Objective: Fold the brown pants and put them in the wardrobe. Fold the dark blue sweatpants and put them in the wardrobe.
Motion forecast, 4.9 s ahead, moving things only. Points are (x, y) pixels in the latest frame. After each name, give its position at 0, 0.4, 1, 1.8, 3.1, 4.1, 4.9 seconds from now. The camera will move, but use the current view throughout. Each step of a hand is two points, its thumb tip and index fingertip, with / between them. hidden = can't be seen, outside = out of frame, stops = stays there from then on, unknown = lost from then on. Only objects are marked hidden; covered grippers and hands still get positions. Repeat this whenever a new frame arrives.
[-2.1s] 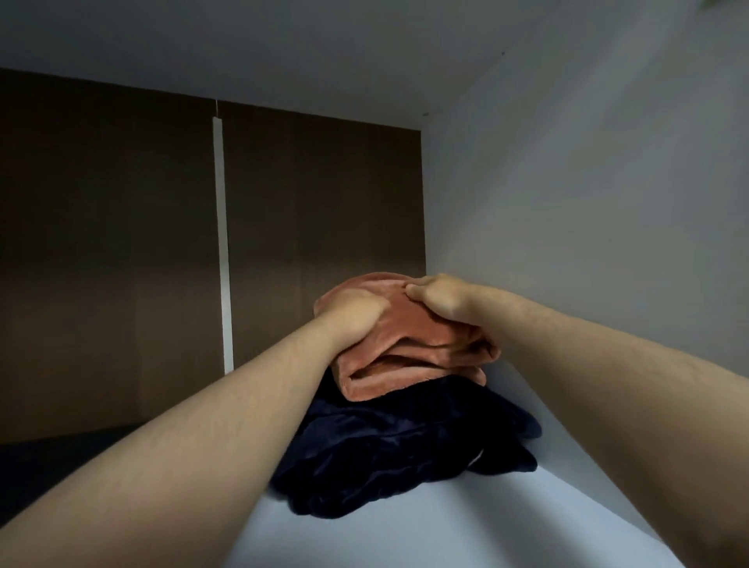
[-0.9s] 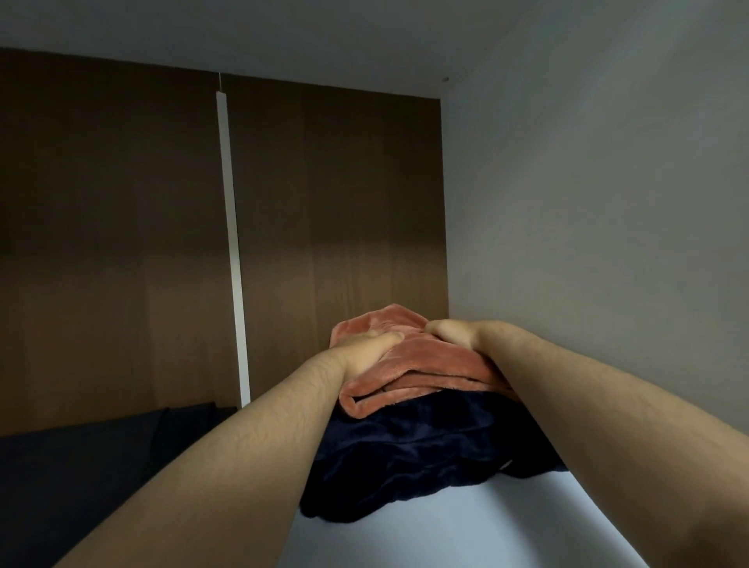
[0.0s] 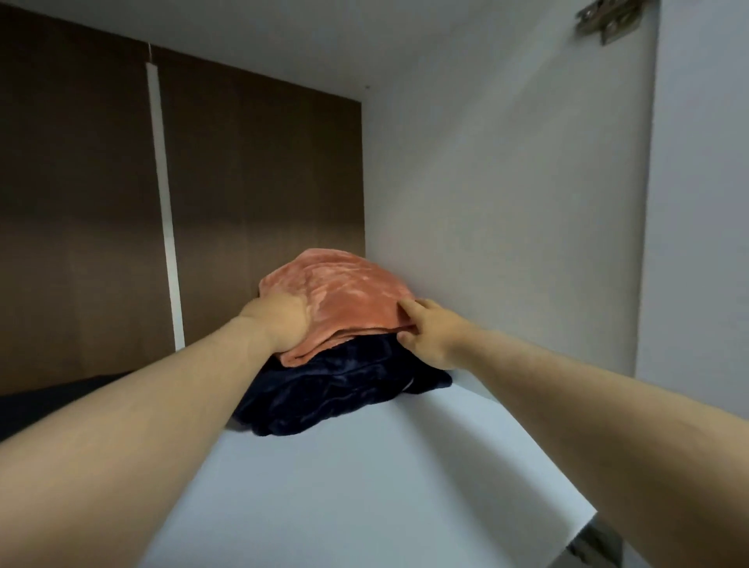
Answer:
brown fleece pants: (337, 302) (360, 297) (360, 297) hidden hidden hidden hidden
left hand: (309, 301)/(300, 309) (373, 343)/(350, 357) outside unknown
right hand: (399, 331)/(402, 298) (521, 370)/(497, 326) outside unknown

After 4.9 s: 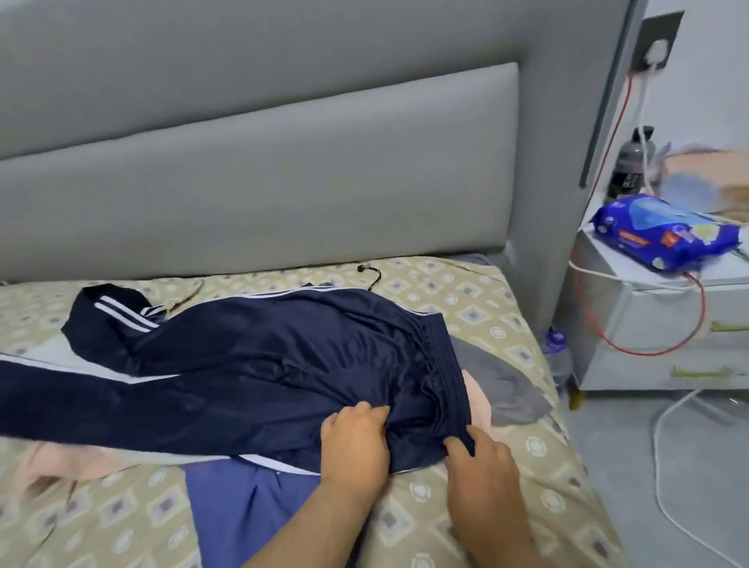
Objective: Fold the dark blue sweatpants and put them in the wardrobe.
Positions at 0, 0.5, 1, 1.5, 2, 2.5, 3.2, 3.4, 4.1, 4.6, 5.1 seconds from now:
dark blue sweatpants with white stripes: (298, 375) outside hidden hidden hidden hidden hidden hidden hidden hidden hidden
left hand: (369, 421)/(387, 410) outside unknown
right hand: (456, 510)/(450, 471) outside unknown

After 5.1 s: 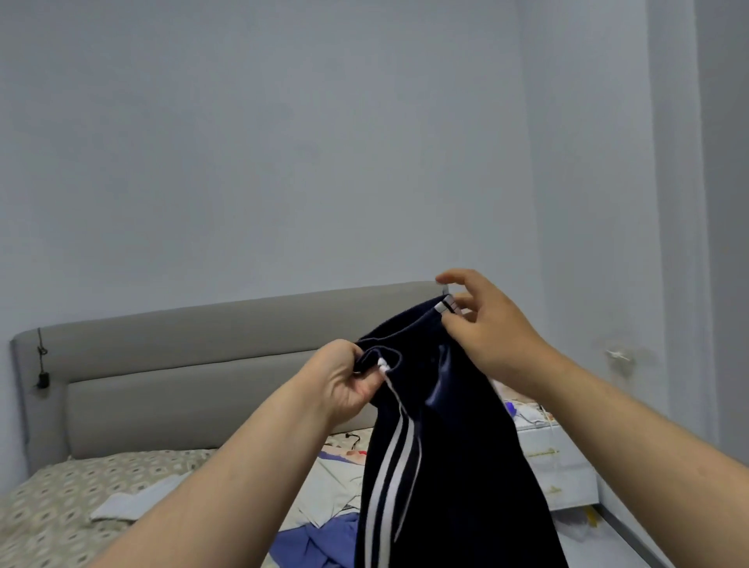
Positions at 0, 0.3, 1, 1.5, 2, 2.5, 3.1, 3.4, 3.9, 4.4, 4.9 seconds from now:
dark blue sweatpants with white stripes: (456, 457) (438, 473) (453, 464) (424, 448) (322, 382) (260, 268) (318, 517) outside outside outside outside
left hand: (357, 371)/(374, 358) (357, 348)/(368, 342) (415, 357)/(411, 330) (381, 335)/(382, 314) (289, 171)/(292, 183) (144, 11)/(186, 9) (287, 358)/(301, 368) (336, 551)/(339, 564) (368, 550)/(371, 547) outside outside
right hand: (442, 311)/(428, 289) (396, 353)/(401, 336) (439, 310)/(428, 313) (423, 291)/(432, 270) (358, 195)/(333, 189) outside/(302, 46) (368, 363)/(370, 369) (411, 548)/(410, 545) outside/(421, 547) outside outside

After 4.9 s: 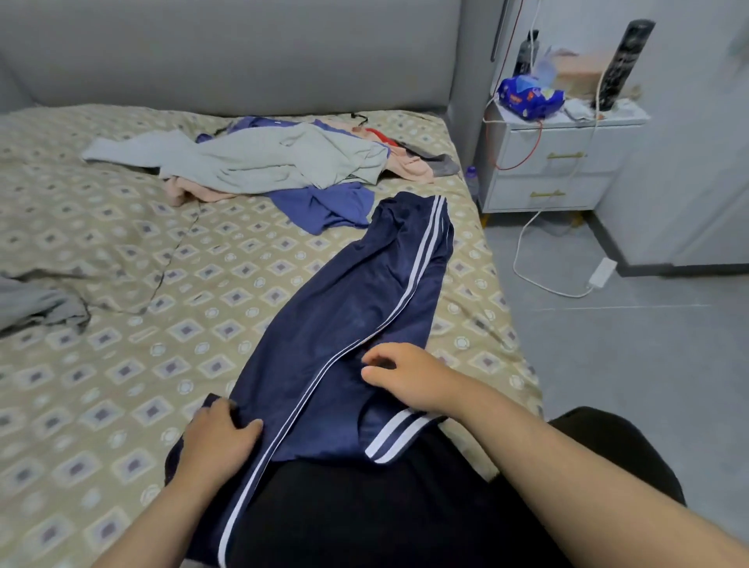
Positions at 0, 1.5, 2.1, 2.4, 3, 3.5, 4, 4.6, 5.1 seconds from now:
dark blue sweatpants with white stripes: (339, 345) (341, 414) (342, 418) (343, 387) (365, 335) (374, 297) (388, 298) (384, 307) (397, 311)
left hand: (261, 425)/(242, 420) (290, 459)/(311, 440) (324, 503)/(333, 458) (281, 400)/(331, 414) (321, 346)/(345, 334) (317, 191)/(353, 197) (359, 322)/(345, 314) (341, 320)/(343, 320) (402, 288)/(412, 265)
right hand: (363, 369)/(362, 361) (389, 454)/(369, 424) (353, 439)/(336, 405) (341, 410)/(306, 408) (438, 352)/(431, 296) (416, 290)/(408, 299) (450, 313)/(441, 306) (457, 311)/(453, 301) (451, 267)/(459, 271)

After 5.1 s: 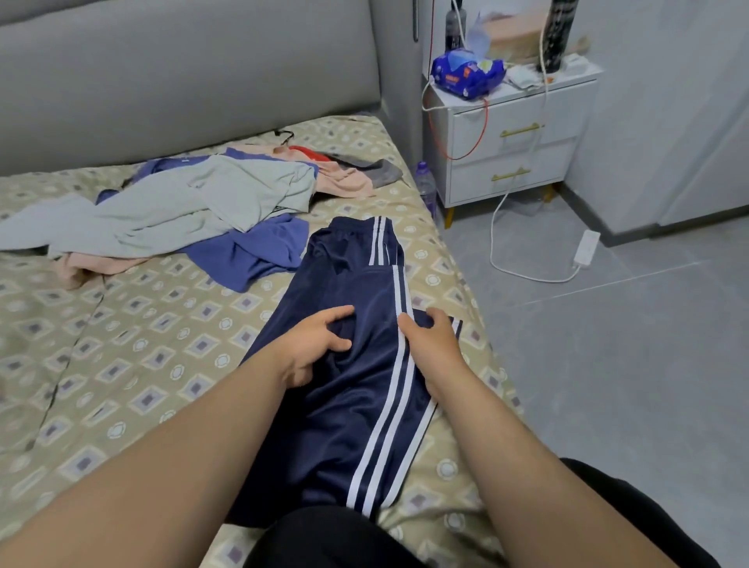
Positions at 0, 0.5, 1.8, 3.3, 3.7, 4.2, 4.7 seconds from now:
dark blue sweatpants with white stripes: (345, 381) (348, 372) outside outside hidden outside (266, 423)
left hand: (347, 349)/(357, 314) (390, 354)/(365, 334) unknown
right hand: (401, 313)/(415, 309) (448, 361)/(473, 347) unknown

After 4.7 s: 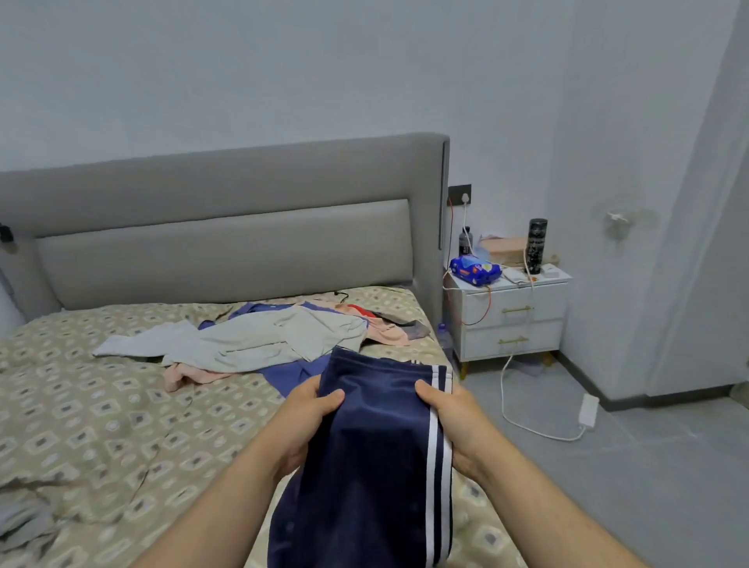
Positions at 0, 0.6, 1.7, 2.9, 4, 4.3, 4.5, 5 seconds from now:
dark blue sweatpants with white stripes: (372, 463) (380, 474) (370, 474) (381, 483) (415, 493) (420, 531) (435, 523) (412, 504)
left hand: (344, 391)/(358, 384) (364, 458)/(370, 452) (303, 533)/(299, 546) (313, 532)/(313, 539) (370, 545)/(367, 549) (365, 519)/(362, 504) (403, 549)/(396, 529) (361, 489)/(370, 477)
right hand: (412, 387)/(407, 381) (427, 445)/(411, 423) (392, 554)/(388, 548) (415, 541)/(427, 559) (477, 518)/(480, 500) (481, 512)/(465, 497) (486, 499)/(479, 499) (464, 523)/(453, 506)

